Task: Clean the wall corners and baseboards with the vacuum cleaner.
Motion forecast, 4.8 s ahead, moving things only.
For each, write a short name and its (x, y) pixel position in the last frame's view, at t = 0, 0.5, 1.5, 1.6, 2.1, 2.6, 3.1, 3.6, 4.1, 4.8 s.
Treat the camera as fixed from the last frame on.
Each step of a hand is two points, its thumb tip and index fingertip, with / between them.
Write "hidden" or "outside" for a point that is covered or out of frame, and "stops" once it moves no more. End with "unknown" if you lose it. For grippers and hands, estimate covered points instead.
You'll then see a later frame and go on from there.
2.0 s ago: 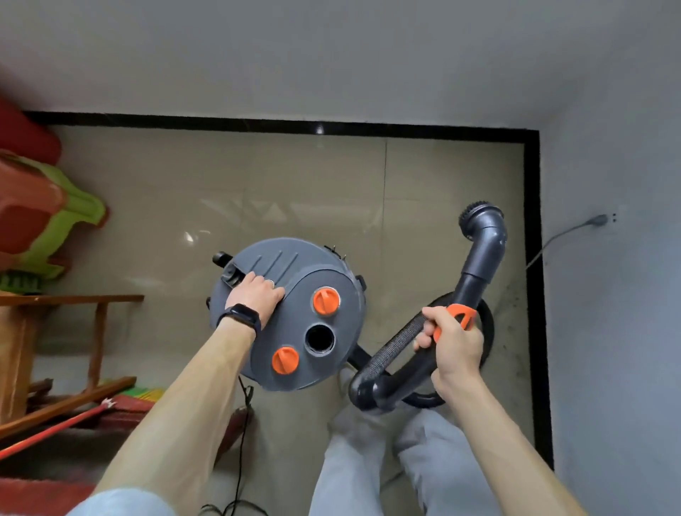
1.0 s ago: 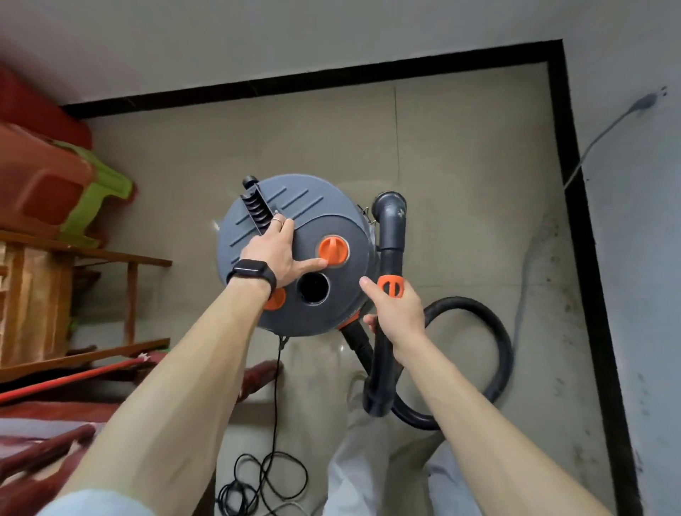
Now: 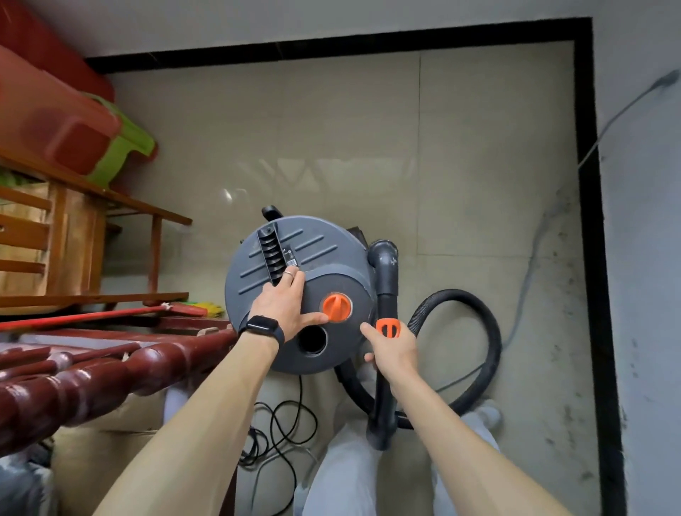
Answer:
black vacuum hose wand with brush nozzle: (387, 330) outside outside (676, 315) (557, 314) (543, 283) (543, 268) (540, 268) (568, 249) (541, 216)
grey power cord: (532, 261) (532, 261) (532, 261) (532, 261) (532, 261) (525, 226) (463, 193) (476, 199) (484, 191) (484, 191)
left hand: (330, 316)/(301, 278) (561, 376)/(549, 321) (573, 397)/(573, 379) (559, 368)/(553, 359) (517, 295)/(517, 283) (508, 258)/(510, 251) (437, 241)/(440, 227) (460, 248)/(457, 238) (557, 290)/(550, 282) (529, 257)/(528, 255)
right hand: (364, 324)/(376, 335) outside outside (650, 314)/(656, 316) (546, 310)/(547, 311) (530, 284)/(531, 285) (531, 269)/(533, 268) (526, 268)/(528, 268) (562, 241)/(557, 247) (531, 215)/(531, 218)

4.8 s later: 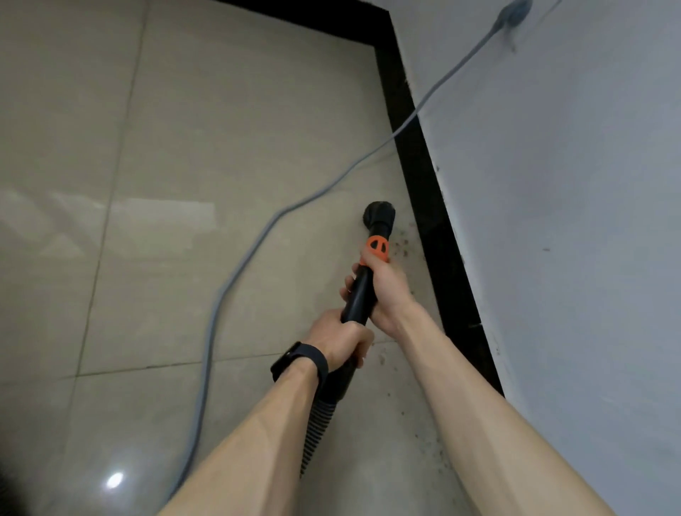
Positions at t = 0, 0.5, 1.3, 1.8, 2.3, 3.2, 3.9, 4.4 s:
black vacuum hose wand with brush nozzle: (375, 252) (376, 234) (391, 211) (398, 231) (405, 242) (431, 241) (409, 291) (393, 294)
left hand: (363, 348)/(361, 342) (367, 299)/(353, 297) (314, 282)/(315, 247) stops
right hand: (356, 251)/(358, 260) (359, 231)/(366, 240) (377, 205)/(391, 215) (382, 227)/(391, 235) (383, 249)/(397, 247) (415, 231)/(419, 246) (390, 286)/(399, 288) (378, 289)/(397, 281)

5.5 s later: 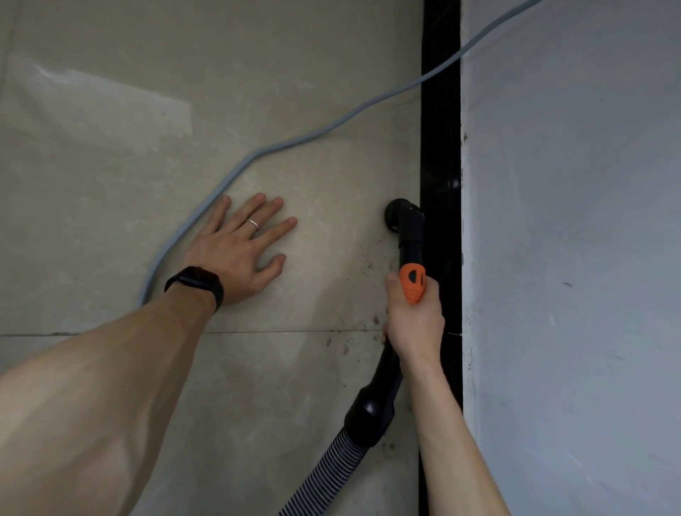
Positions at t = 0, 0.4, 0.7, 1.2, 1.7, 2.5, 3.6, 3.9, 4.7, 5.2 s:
black vacuum hose wand with brush nozzle: (412, 283) (372, 311) (332, 318) (397, 294) (413, 287) (240, 307) (275, 428) (285, 420) (313, 367) (349, 343)
left hand: (282, 252)/(289, 212) (283, 254)/(291, 214) (282, 254)/(290, 214) (282, 256)/(292, 216) (286, 261)/(293, 221) (172, 488)/(164, 468) outside outside outside/(207, 485) (257, 454)/(253, 436)
right hand: (393, 273)/(400, 276) (352, 302)/(363, 307) (312, 311)/(337, 298) (383, 289)/(402, 288) (399, 277)/(405, 287) (208, 285)/(215, 297) (253, 405)/(252, 426) (264, 400)/(264, 414) (292, 352)/(298, 361) (320, 330)/(325, 337)

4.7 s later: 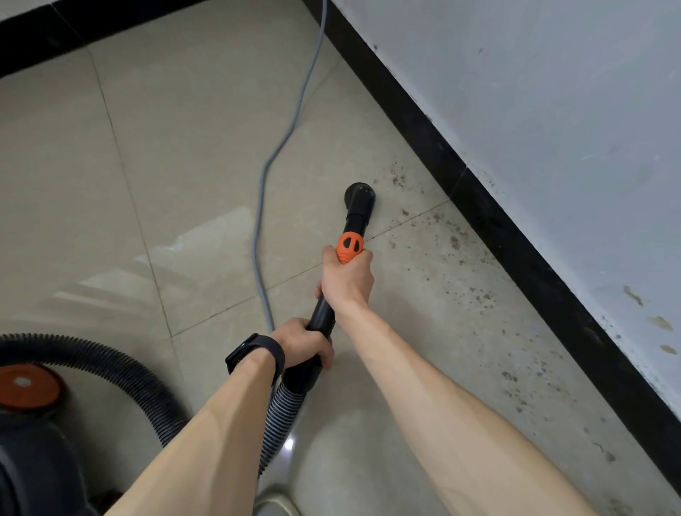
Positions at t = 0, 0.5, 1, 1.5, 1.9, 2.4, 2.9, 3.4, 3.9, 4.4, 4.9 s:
black vacuum hose wand with brush nozzle: (349, 248) (369, 223) (372, 194) (380, 183) (361, 199) (355, 246) (386, 226) (399, 206) (362, 210) (328, 297) (357, 286)
left hand: (330, 363)/(328, 355) (353, 326)/(346, 320) (365, 294)/(363, 279) (374, 284)/(371, 275) (335, 293)/(330, 271) (320, 335)/(312, 299) (344, 308)/(339, 269) (360, 280)/(353, 251) (329, 289)/(322, 260) (277, 382)/(273, 348) (309, 367)/(303, 340)
right hand: (332, 248)/(345, 256) (343, 227)/(357, 234) (356, 193)/(374, 204) (365, 187)/(384, 191) (334, 211)/(345, 213) (325, 253)/(343, 257) (356, 232)/(370, 236) (370, 213)/(383, 216) (336, 216)/(352, 219) (309, 295)/(323, 300) (338, 290)/(351, 290)

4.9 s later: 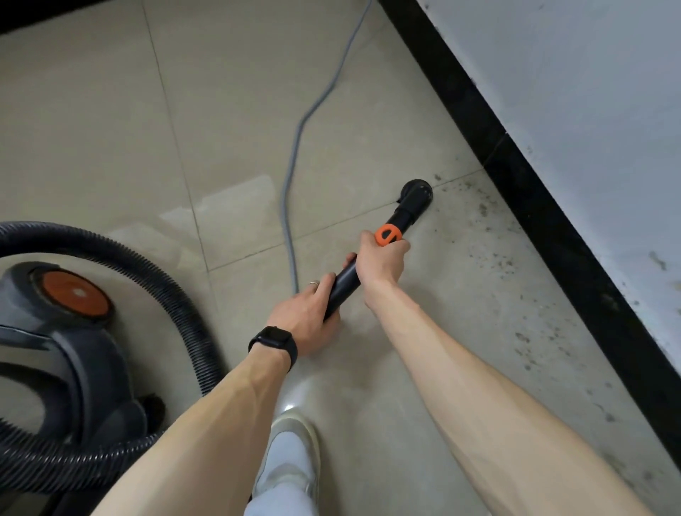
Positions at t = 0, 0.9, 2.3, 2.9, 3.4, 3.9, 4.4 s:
black vacuum hose wand with brush nozzle: (387, 236) (422, 191) (383, 230) (386, 275) (398, 255) (375, 219) (416, 211)
left hand: (335, 306)/(332, 282) (379, 265)/(375, 237) (328, 299)/(327, 273) (313, 326)/(320, 297) (329, 309)/(331, 282) (325, 290)/(321, 268) (374, 288)/(368, 265)
right hand: (369, 238)/(381, 241) (403, 195)/(417, 198) (363, 231)/(378, 234) (370, 264)/(381, 277) (379, 249)/(392, 257) (351, 219)/(369, 222) (398, 214)/(414, 218)

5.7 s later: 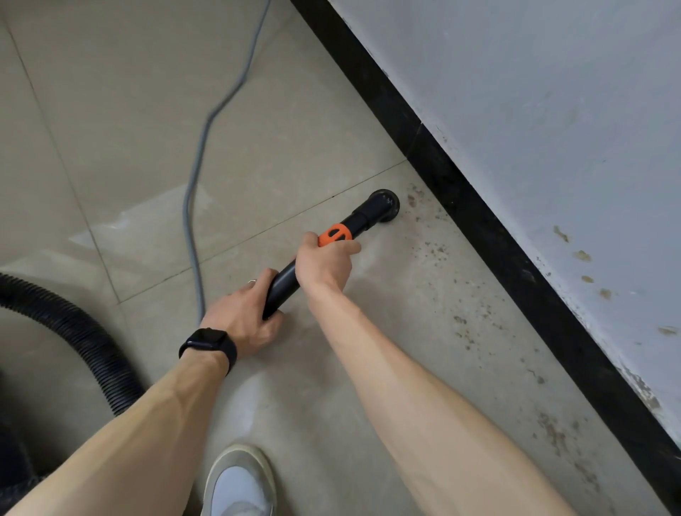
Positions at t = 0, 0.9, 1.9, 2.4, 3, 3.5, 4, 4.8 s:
black vacuum hose wand with brush nozzle: (334, 236) (365, 205) (365, 228) (377, 210) (273, 207) (241, 277) (343, 225) (395, 260)
left hand: (278, 311)/(275, 285) (323, 287)/(315, 267) (315, 307)/(308, 285) (337, 293)/(328, 274) (309, 309)/(288, 302) (308, 384)/(287, 389) (339, 336)/(328, 331) (335, 380)/(328, 361)
right hand: (316, 236)/(334, 245) (343, 206)/(366, 215) (346, 228)/(365, 238) (357, 213)/(380, 218) (254, 228)/(268, 221) (227, 296)/(241, 290) (320, 234)/(333, 234) (367, 255)/(370, 265)

